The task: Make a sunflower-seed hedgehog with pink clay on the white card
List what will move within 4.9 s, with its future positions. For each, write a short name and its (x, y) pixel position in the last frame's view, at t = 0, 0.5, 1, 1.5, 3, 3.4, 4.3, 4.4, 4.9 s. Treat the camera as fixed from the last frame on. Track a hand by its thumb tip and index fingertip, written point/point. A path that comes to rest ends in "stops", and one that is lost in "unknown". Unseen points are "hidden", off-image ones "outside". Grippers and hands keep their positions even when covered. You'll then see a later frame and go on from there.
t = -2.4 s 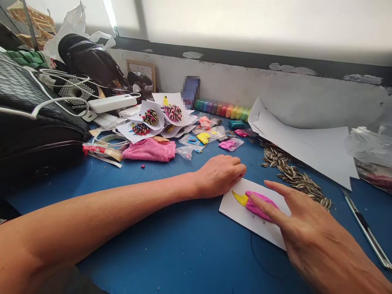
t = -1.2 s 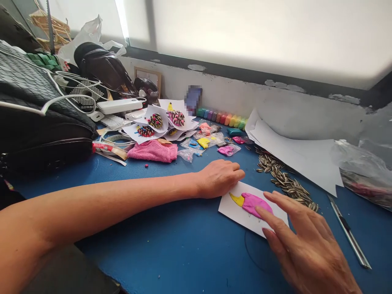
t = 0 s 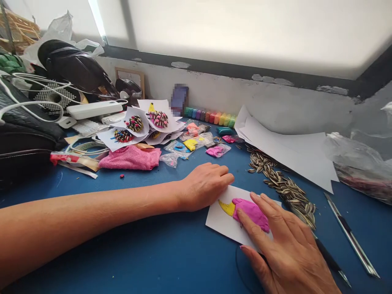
right hand: (245, 243)/(238, 208) (255, 235)/(246, 206) (259, 231)/(253, 206) (261, 240)/(261, 207) (262, 234)/(253, 207) (252, 247)/(243, 212) (264, 249)/(264, 214) (266, 250)/(265, 214) (263, 243)/(260, 208)

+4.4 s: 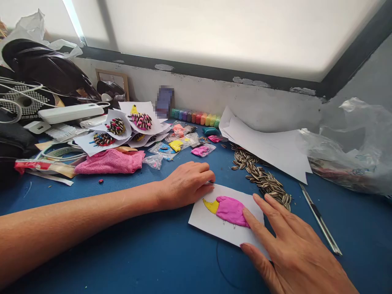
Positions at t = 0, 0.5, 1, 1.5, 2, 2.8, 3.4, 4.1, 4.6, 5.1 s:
small clear bag of pink clay: (203, 150) (203, 150) (203, 150) (203, 150) (203, 150) (203, 150) (214, 139) (267, 182) (264, 183) (280, 187)
left hand: (211, 185)/(210, 185) (211, 186)/(210, 185) (211, 186)/(211, 185) (210, 183)/(214, 182) (216, 158)/(208, 173) (287, 167)/(264, 199) (218, 143)/(216, 139) (289, 169)/(262, 180) (278, 175)/(269, 167) (304, 185)/(284, 195)
right hand: (243, 240)/(244, 208) (242, 235)/(240, 202) (235, 220)/(229, 196) (232, 218)/(225, 195) (268, 208)/(255, 183) (272, 191)/(259, 190) (279, 184)/(263, 189) (288, 181)/(276, 200) (289, 182)/(279, 204) (293, 189)/(279, 205)

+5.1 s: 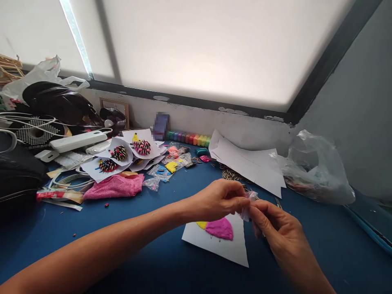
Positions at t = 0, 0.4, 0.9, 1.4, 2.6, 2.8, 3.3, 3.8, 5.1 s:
small clear bag of pink clay: (247, 204) (247, 204) (249, 204) (248, 208) (246, 220) (245, 217) (253, 218) (246, 202) (213, 193)
left hand: (257, 203)/(247, 211) (265, 210)/(242, 212) (253, 197)/(244, 209) (250, 201)/(240, 211) (248, 209)/(239, 216) (247, 201)/(236, 209) (249, 208)/(238, 215) (250, 189)/(241, 190) (200, 183)/(192, 185)
right hand: (248, 207)/(245, 218) (246, 209)/(244, 217) (253, 204)/(251, 219) (260, 214)/(252, 199) (252, 220)/(249, 216) (255, 220)/(242, 209) (255, 217)/(245, 212) (258, 210)/(254, 202) (211, 185)/(221, 199)

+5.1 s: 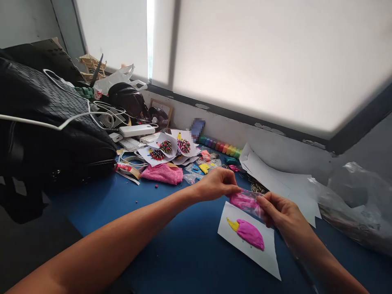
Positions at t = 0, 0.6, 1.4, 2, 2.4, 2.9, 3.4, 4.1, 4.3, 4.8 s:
small clear bag of pink clay: (246, 203) (234, 184) stops
striped sunflower seed: hidden hidden hidden hidden hidden (275, 227) (256, 212) (272, 213) hidden hidden
left hand: (242, 189)/(235, 189) (246, 192)/(231, 195) (233, 214)/(238, 213) (233, 222)/(239, 219) (233, 246)/(242, 215) (232, 247)/(243, 216) stops

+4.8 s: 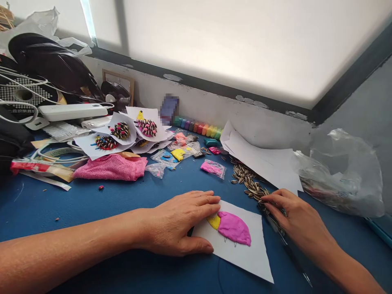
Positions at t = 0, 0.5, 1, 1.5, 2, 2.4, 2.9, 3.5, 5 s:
striped sunflower seed: hidden hidden (265, 203) (229, 212) (221, 213) (219, 213) (219, 214) hidden (222, 215)
right hand: (263, 199)/(260, 203) (267, 209)/(263, 210) (269, 201)/(266, 206) (233, 214)/(228, 213) (225, 214)/(222, 217) (223, 214)/(219, 214) (225, 213)/(218, 213) (223, 214)/(218, 219) (249, 190)/(248, 196)

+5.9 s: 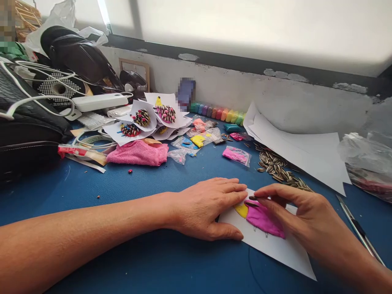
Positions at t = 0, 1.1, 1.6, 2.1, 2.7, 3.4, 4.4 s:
striped sunflower seed: hidden hidden hidden hidden hidden (265, 186) (259, 199)
left hand: (243, 244)/(252, 197) (243, 243)/(255, 198) (242, 244)/(254, 198) (245, 245)/(252, 200) (245, 245)/(253, 200) (246, 245)/(256, 199) (248, 246)/(263, 196)
right hand: (259, 199)/(252, 198) (256, 203)/(245, 202) (255, 202)/(249, 206) (292, 175)/(288, 181) (274, 177)/(272, 181) (272, 184)/(263, 186) (266, 198)/(257, 201)

